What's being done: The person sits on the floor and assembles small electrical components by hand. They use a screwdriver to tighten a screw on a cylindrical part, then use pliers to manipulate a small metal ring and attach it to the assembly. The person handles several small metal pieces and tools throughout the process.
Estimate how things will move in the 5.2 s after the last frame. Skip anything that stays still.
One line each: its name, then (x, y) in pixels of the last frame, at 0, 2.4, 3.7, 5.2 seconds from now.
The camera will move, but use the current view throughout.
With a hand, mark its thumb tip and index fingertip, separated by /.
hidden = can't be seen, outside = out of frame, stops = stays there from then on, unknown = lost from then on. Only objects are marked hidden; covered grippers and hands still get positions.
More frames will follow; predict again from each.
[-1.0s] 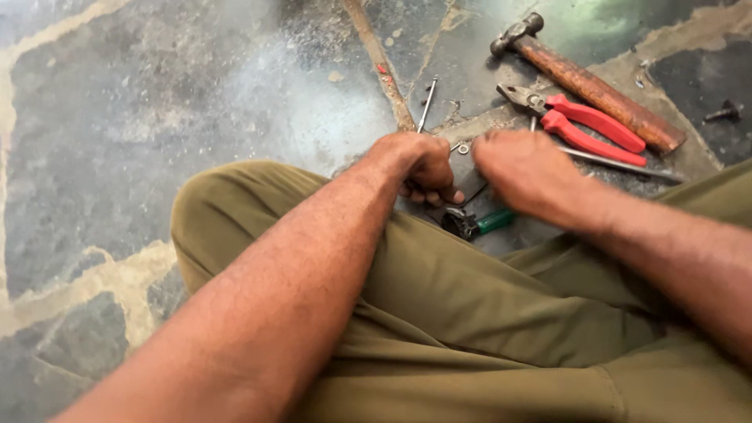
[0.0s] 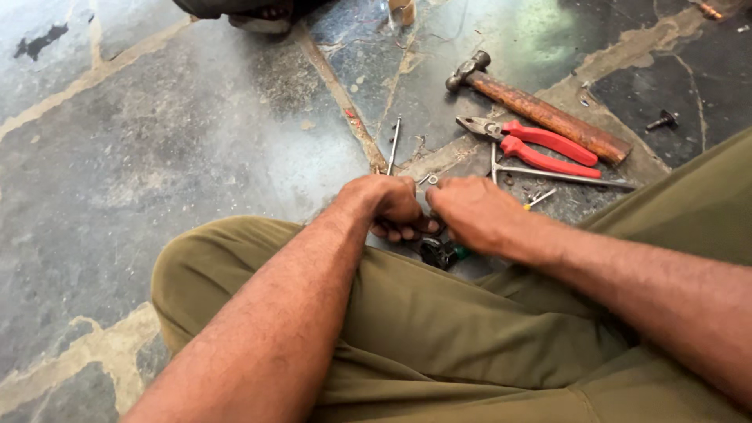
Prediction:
left hand: (438, 228)/(411, 231) (430, 189)/(401, 205) (442, 225)/(414, 235) (443, 223)/(419, 238)
right hand: (462, 204)/(455, 196) (494, 43)/(487, 31) (469, 190)/(473, 185) (473, 185)/(481, 179)

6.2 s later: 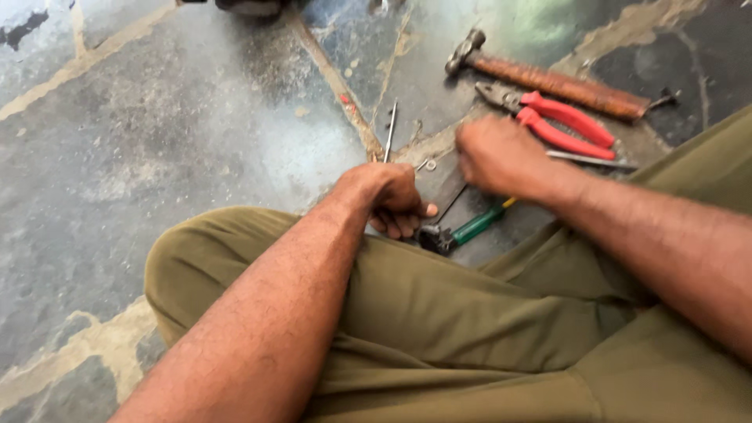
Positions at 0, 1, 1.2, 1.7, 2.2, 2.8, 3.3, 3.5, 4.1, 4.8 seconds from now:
left hand: (438, 213)/(410, 224) (449, 207)/(423, 213) (436, 213)/(417, 217) (438, 215)/(421, 225) (438, 212)/(422, 223) (436, 217)/(420, 222) (422, 141)/(399, 157) (427, 144)/(404, 160) (432, 148)/(410, 161) (442, 218)/(412, 217)
right hand: (458, 176)/(464, 172) (474, 173)/(473, 162) (473, 173)/(477, 169) (473, 176)/(465, 167) (490, 161)/(490, 154) (451, 130)/(451, 138) outside outside unknown

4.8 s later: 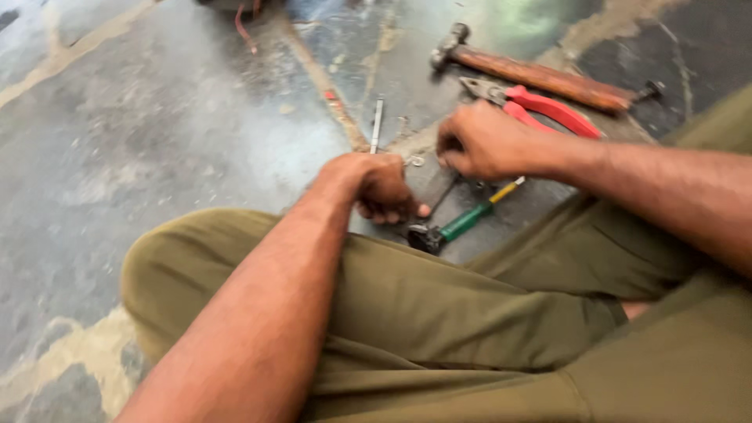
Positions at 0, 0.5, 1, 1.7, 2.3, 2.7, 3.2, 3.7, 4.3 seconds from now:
right hand: (446, 168)/(445, 160) (451, 174)/(449, 164) (449, 173)/(459, 163) (454, 173)/(457, 161) (462, 167)/(466, 156) (458, 167)/(458, 155) (473, 161)/(479, 151) (464, 168)/(462, 152) (465, 172)/(466, 157)

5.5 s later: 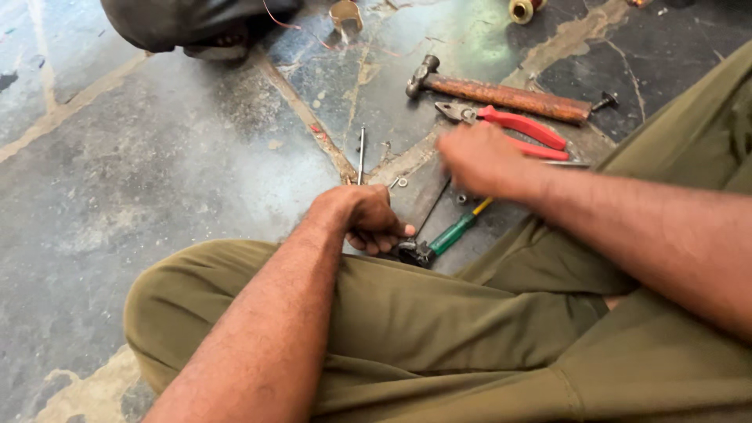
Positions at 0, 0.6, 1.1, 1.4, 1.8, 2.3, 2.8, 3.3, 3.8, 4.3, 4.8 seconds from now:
small orange part with round metal head: hidden hidden (435, 78) (434, 72) (434, 65) hidden hidden hidden hidden (429, 63) (423, 101)
left hand: (412, 232)/(386, 239) (391, 210)/(381, 222) (399, 146)/(383, 155) (397, 141)/(382, 149) (400, 142)/(385, 147) (400, 141)/(385, 147) (400, 144)/(384, 150) (399, 146)/(382, 153) (400, 149)/(385, 155) (412, 104)/(414, 95) (399, 140)/(400, 140)
right hand: (444, 185)/(446, 174) (418, 181)/(420, 176) (456, 73)/(438, 80) (459, 74)/(448, 80) (460, 62)/(445, 70) (455, 54)/(450, 57) (463, 56)/(457, 62) (444, 63)/(444, 65) (442, 67)/(440, 70) (436, 70)/(425, 68) (435, 103)/(426, 99)

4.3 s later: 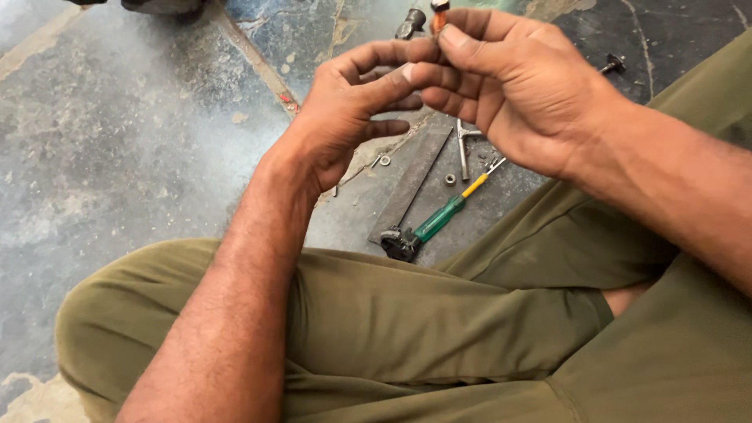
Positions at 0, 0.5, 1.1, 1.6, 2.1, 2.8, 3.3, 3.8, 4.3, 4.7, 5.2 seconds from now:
small orange part with round metal head: (439, 18) (428, 70) hidden hidden hidden hidden hidden hidden hidden hidden hidden
left hand: (414, 75)/(417, 61) (397, 119)/(398, 117) (409, 211)/(382, 198) (414, 219)/(382, 210) (411, 218)/(382, 206) (395, 235)/(369, 220) (392, 234)/(371, 226) (393, 233)/(371, 226) (393, 236)/(368, 227) (395, 233)/(371, 224) (395, 234)/(372, 220)
right hand: (450, 28)/(434, 25) (444, 72)/(432, 67) (444, 157)/(443, 151) (435, 150)/(443, 136) (429, 153)/(432, 138) (423, 152)/(438, 137) (406, 173)/(412, 155) (404, 170)/(419, 155) (414, 170)/(420, 157) (428, 157)/(427, 149) (414, 170)/(419, 158)

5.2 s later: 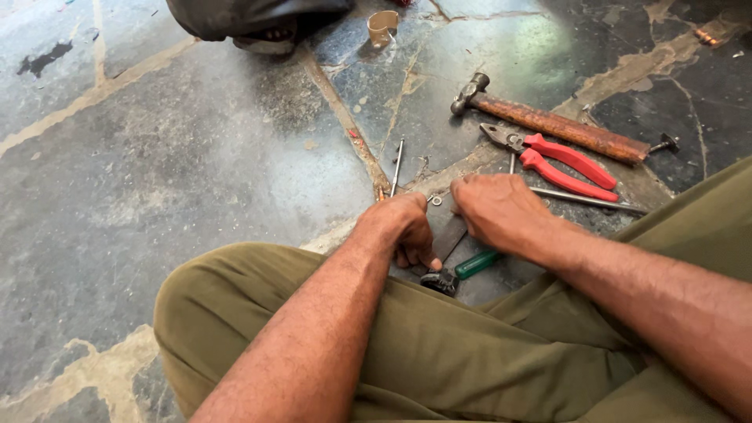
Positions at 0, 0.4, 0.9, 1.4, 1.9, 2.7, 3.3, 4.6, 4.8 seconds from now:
right hand: (458, 214)/(463, 204) (456, 219)/(459, 209) (462, 223)/(465, 212) (461, 224)/(462, 210) (455, 237)/(452, 222) (464, 230)/(458, 214) (447, 237)/(447, 219) (471, 232)/(468, 217) (491, 212)/(493, 203)

